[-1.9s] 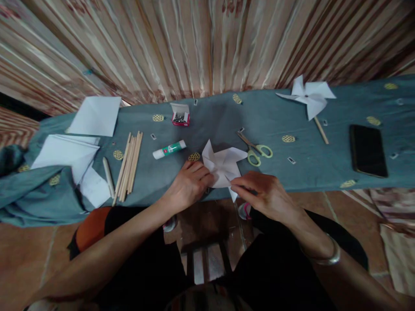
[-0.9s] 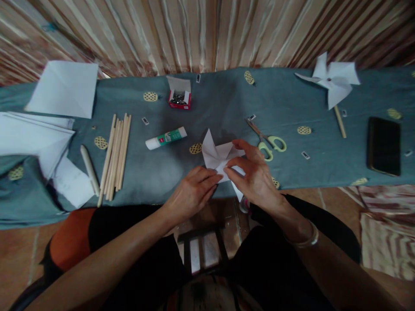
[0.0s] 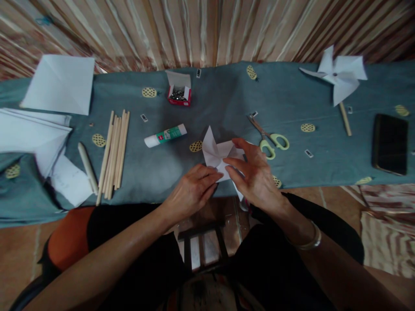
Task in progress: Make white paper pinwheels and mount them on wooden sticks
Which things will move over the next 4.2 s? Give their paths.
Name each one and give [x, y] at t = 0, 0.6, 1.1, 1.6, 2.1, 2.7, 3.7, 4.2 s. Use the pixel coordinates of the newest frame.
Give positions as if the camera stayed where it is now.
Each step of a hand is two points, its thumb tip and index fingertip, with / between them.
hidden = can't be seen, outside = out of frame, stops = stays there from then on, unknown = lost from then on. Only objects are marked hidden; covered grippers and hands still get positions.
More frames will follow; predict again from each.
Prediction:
white paper pinwheel: [222, 160] [221, 160] [221, 160] [219, 157] [221, 155] [213, 154] [200, 152] [199, 154]
left hand: [217, 185]/[226, 177] [217, 184]/[227, 177] [213, 184]/[223, 175] [205, 168]/[204, 153] [196, 153]/[212, 157] [174, 137]/[211, 145] [198, 156]/[200, 147] [207, 160]/[201, 149]
right hand: [229, 167]/[219, 162] [228, 167]/[221, 165] [219, 185]/[217, 166] [226, 172]/[216, 167] [228, 168]/[218, 167] [218, 175]/[214, 155] [203, 197]/[201, 154] [206, 191]/[199, 156]

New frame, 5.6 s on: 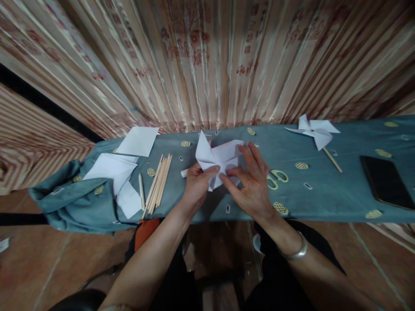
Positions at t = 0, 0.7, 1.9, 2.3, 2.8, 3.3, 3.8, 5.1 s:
white paper pinwheel: [219, 164] [217, 164] [218, 165] [217, 163] [226, 171] [228, 174] [225, 174] [167, 146]
left hand: [223, 167]/[218, 164] [220, 166]/[218, 161] [220, 167]/[218, 159] [219, 164]/[215, 159] [228, 172]/[223, 169] [232, 176]/[227, 173] [228, 176]/[226, 173] [165, 148]/[167, 145]
right hand: [225, 175]/[226, 177] [223, 173]/[225, 180] [225, 172]/[227, 178] [225, 175]/[228, 176] [237, 173]/[232, 172] [229, 174]/[228, 171] [226, 174]/[225, 172] [215, 159]/[214, 160]

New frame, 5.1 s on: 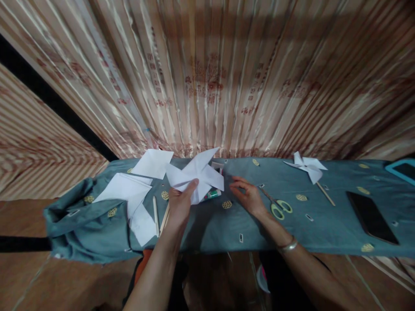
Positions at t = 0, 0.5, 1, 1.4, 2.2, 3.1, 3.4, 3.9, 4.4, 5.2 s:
white paper pinwheel: [197, 176] [183, 168] [187, 169] [184, 168] [184, 168] [186, 169] [186, 169] [185, 170] [195, 171] [213, 177]
metal thumbtack: hidden hidden hidden hidden hidden hidden hidden hidden [239, 187] [241, 206]
left hand: [198, 179]/[195, 175] [185, 170]/[179, 166] [191, 170]/[184, 165] [186, 170]/[180, 165] [187, 170]/[180, 165] [189, 171]/[183, 165] [189, 170]/[183, 166] [186, 171]/[180, 166] [197, 173]/[192, 168] [215, 179]/[211, 174]
right hand: [231, 188]/[229, 187] [216, 172]/[215, 172] [215, 170]/[212, 170] [217, 168]/[215, 170] [216, 170]/[214, 172] [216, 169]/[213, 169] [215, 170]/[211, 168] [219, 166]/[216, 168] [241, 199]/[238, 199] [243, 206]/[242, 208]

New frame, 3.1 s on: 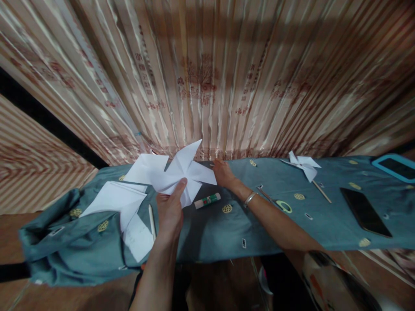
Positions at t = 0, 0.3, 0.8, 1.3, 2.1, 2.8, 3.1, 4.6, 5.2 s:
white paper pinwheel: [185, 175] [184, 175] [183, 176] [194, 177] [213, 183] [228, 191] [238, 198] [237, 203] [237, 204]
metal thumbtack: hidden hidden hidden [239, 189] [242, 210] [251, 203] [241, 205] [245, 207] [245, 206]
left hand: [188, 177]/[181, 171] [188, 177]/[180, 172] [185, 178]/[178, 172] [196, 179]/[191, 174] [216, 184]/[211, 179] [231, 194]/[226, 192] [243, 201]/[238, 201] [245, 207]/[239, 200] [245, 208]/[240, 204]
right hand: [214, 172]/[211, 172] [213, 174]/[209, 171] [217, 169]/[214, 171] [242, 203]/[238, 203] [244, 209]/[243, 211] [254, 203]/[255, 206] [246, 208]/[245, 212] [248, 209]/[247, 210] [247, 208]/[248, 209]

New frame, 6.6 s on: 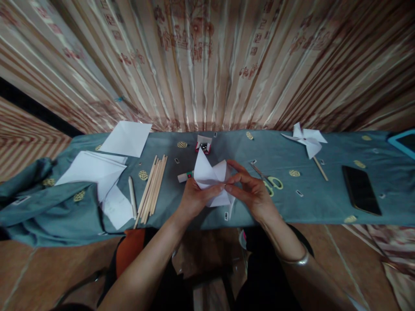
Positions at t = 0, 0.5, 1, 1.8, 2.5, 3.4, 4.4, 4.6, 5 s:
white paper pinwheel: [217, 181] [222, 182] [224, 187] [220, 185] [219, 186] [221, 182] [219, 186] [219, 187] [215, 188]
left hand: [226, 185]/[222, 182] [225, 183]/[219, 176] [229, 189]/[224, 184] [227, 188]/[221, 186] [219, 187]/[216, 188] [221, 184]/[219, 182] [223, 188]/[220, 185] [222, 189]/[220, 187] [222, 190]/[218, 190]
right hand: [225, 187]/[227, 187] [243, 169]/[239, 161] [227, 189]/[227, 184] [223, 187]/[221, 182] [221, 188]/[223, 186] [223, 183]/[223, 179] [221, 189]/[220, 185] [220, 190]/[219, 186] [219, 191]/[217, 189]

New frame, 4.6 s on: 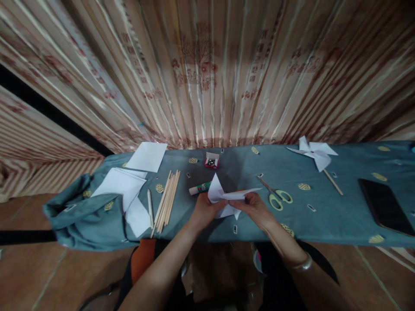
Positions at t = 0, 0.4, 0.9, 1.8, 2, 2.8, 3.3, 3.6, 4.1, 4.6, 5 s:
white paper pinwheel: [226, 199] [223, 200] [229, 198] [248, 197] [247, 197] [246, 201] [246, 201] [245, 220] [244, 232] [259, 226] [259, 224]
metal thumbtack: [228, 200] [229, 199] [230, 199] [249, 197] [249, 198] [247, 201] [248, 201] hidden hidden hidden hidden
wooden stick: [173, 198] [173, 198] [173, 198] [172, 197] [173, 196] [173, 198] [174, 197] [186, 198] [224, 217] [238, 219] [238, 219]
left hand: [229, 201]/[228, 199] [229, 201]/[226, 202] [221, 194]/[223, 196] [174, 189]/[174, 188] [174, 189]/[174, 188] [175, 188]/[175, 190] [176, 188]/[177, 189] [188, 193]/[186, 195] [231, 213]/[227, 213] [243, 217]/[239, 222] [241, 218]/[237, 222]
right hand: [228, 202]/[226, 199] [226, 203]/[225, 201] [232, 200]/[232, 198] [251, 200]/[250, 196] [251, 199]/[249, 196] [249, 202]/[246, 200] [249, 202]/[246, 201] [253, 223]/[249, 221] [245, 230]/[244, 225] [258, 218]/[257, 214] [258, 217]/[257, 212]

